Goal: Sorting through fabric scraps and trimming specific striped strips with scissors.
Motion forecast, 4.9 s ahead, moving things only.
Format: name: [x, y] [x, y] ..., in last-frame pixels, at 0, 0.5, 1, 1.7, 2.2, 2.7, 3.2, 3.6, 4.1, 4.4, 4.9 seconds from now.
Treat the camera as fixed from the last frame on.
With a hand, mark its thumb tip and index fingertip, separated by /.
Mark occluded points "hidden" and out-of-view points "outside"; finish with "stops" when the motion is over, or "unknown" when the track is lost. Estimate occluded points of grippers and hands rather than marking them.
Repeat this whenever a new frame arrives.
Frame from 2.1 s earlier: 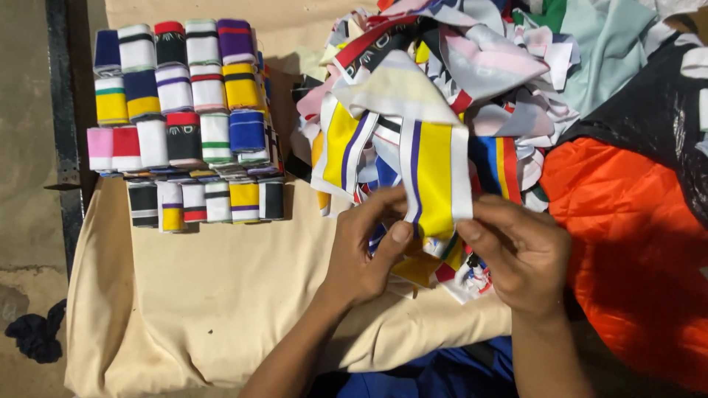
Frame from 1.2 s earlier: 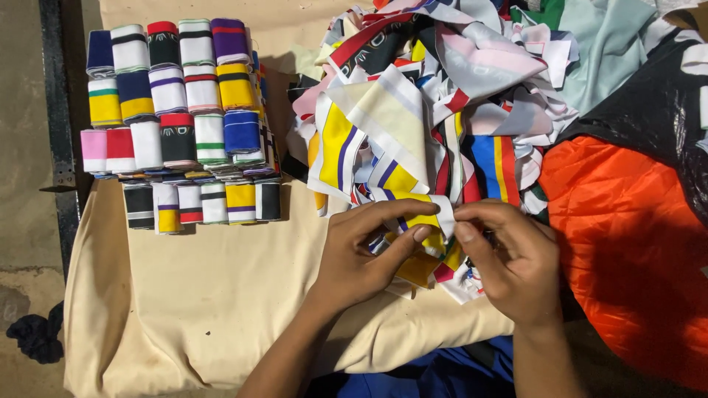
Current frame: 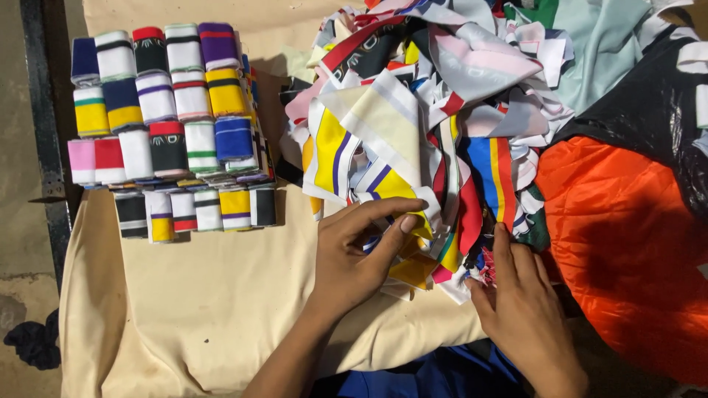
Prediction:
yellow, purple and white striped fabric strip: [396, 187] [391, 188] [388, 185] [382, 181] [381, 182] [382, 182] [386, 185] [385, 181] stops
scissors with white-wrapped handle: [488, 254] [493, 246] [515, 243] [478, 303] [479, 300] [477, 303] [472, 295] [468, 288] stops
left hand: [411, 219]/[419, 207] [406, 221]/[415, 209] [404, 219]/[412, 207] [407, 219]/[402, 191] [401, 217]/[403, 197] [401, 216]/[405, 201] [416, 226]/[414, 201] [419, 226]/[414, 192] [418, 226]/[411, 187] stops
right hand: [469, 284]/[500, 225] [489, 294]/[501, 241] [492, 294]/[509, 252] [473, 374]/[468, 310] [476, 372]/[466, 310] [478, 376]/[464, 308] [465, 364]/[460, 297] [457, 351]/[469, 293] [455, 347]/[466, 291] [458, 345]/[464, 291] [455, 347]/[454, 291]

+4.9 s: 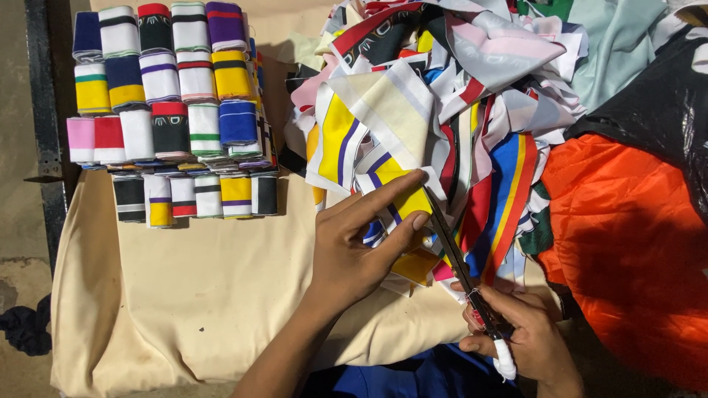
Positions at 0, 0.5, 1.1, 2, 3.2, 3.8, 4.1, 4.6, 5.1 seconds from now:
yellow, purple and white striped fabric strip: [392, 170] [392, 170] [393, 169] [405, 188] [413, 190] [416, 189] stops
left hand: [424, 218]/[421, 177] [424, 217]/[418, 174] [424, 219]/[414, 172] [425, 222]/[412, 171] [432, 227]/[419, 173] [436, 234]/[421, 171] [439, 236]/[424, 172] stops
right hand: [455, 343]/[457, 287] [455, 343]/[466, 289] [450, 345]/[452, 289] [446, 343]/[448, 287] [447, 342]/[449, 285] [453, 347]/[449, 289] [453, 349]/[446, 290] stops

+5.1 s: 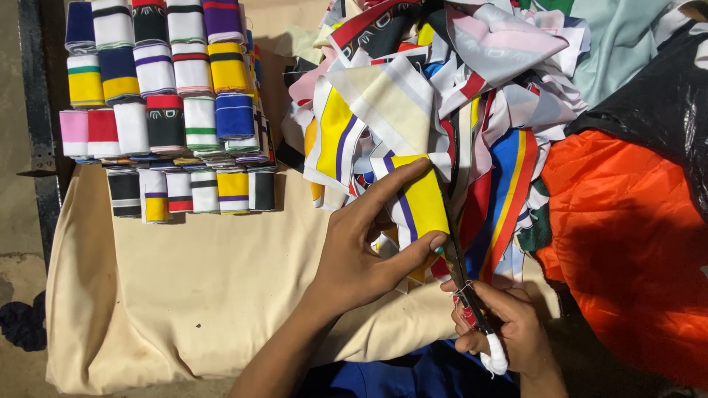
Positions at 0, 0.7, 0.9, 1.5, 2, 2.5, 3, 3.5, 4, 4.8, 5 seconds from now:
yellow, purple and white striped fabric strip: [419, 186] [421, 186] [422, 187] [430, 189] [431, 192] [415, 189] [400, 176] [394, 176] [398, 188] [403, 183] [413, 180]
scissors with white-wrapped handle: [460, 273] [460, 276] [459, 275] [462, 278] [465, 276] [462, 285] [461, 291] [462, 293] [461, 289] stops
left hand: [441, 238]/[422, 165] [443, 240]/[425, 164] [444, 241]/[426, 165] [449, 246]/[433, 168] [449, 250]/[438, 171] [426, 236]/[424, 175] [404, 204]/[404, 185] [400, 203]/[397, 186] [404, 203]/[389, 185] [409, 207]/[411, 192] [423, 220]/[417, 188]
right hand: [456, 348]/[442, 291] [456, 348]/[439, 292] [451, 345]/[439, 292] [457, 347]/[441, 294] [463, 349]/[443, 294] [460, 355]/[447, 298] [458, 365]/[447, 302] [459, 364]/[449, 303] [451, 353]/[451, 288] stops

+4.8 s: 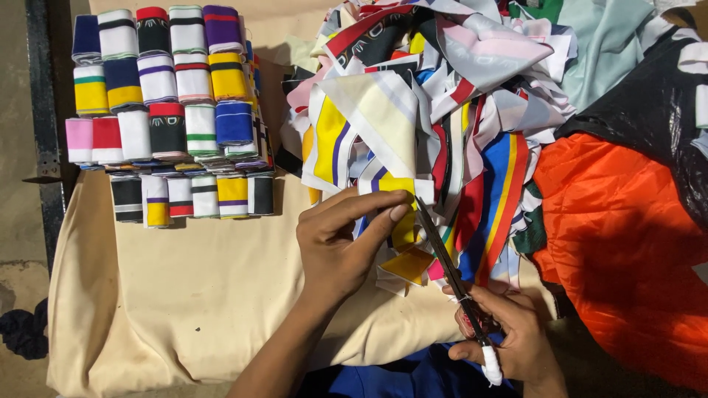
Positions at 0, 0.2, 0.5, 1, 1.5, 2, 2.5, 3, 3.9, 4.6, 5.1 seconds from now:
left hand: [401, 208]/[402, 194] [415, 221]/[408, 189] [417, 234]/[415, 196] [410, 213]/[398, 186] [414, 217]/[399, 187] [414, 219]/[401, 187] [415, 218]/[400, 188] [415, 218]/[400, 187] [414, 217]/[399, 186] [417, 219]/[404, 188] [424, 222]/[406, 184]
right hand: [449, 353]/[449, 289] [446, 352]/[449, 289] [449, 354]/[449, 290] [449, 355]/[444, 287] [444, 354]/[441, 285] [442, 350]/[439, 285] [443, 351]/[439, 287] [443, 349]/[439, 285] [438, 340]/[440, 281] [438, 344]/[439, 284] [439, 337]/[441, 279]

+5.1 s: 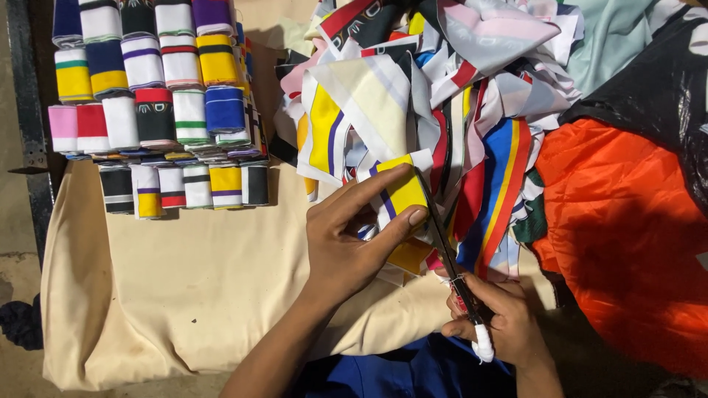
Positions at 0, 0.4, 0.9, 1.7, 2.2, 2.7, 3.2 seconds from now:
yellow, purple and white striped fabric strip: [402, 185] [403, 183] [411, 184] [412, 184] [417, 184] [421, 181] [423, 180]
left hand: [422, 213]/[404, 174] [425, 215]/[405, 171] [432, 221]/[411, 170] [434, 223]/[410, 168] [438, 230]/[413, 167] [441, 239]/[414, 166] [444, 238]/[416, 166]
right hand: [437, 328]/[440, 270] [439, 332]/[438, 272] [443, 336]/[437, 277] [442, 339]/[441, 291] [447, 340]/[437, 276] [451, 341]/[455, 314] [450, 338]/[441, 282]

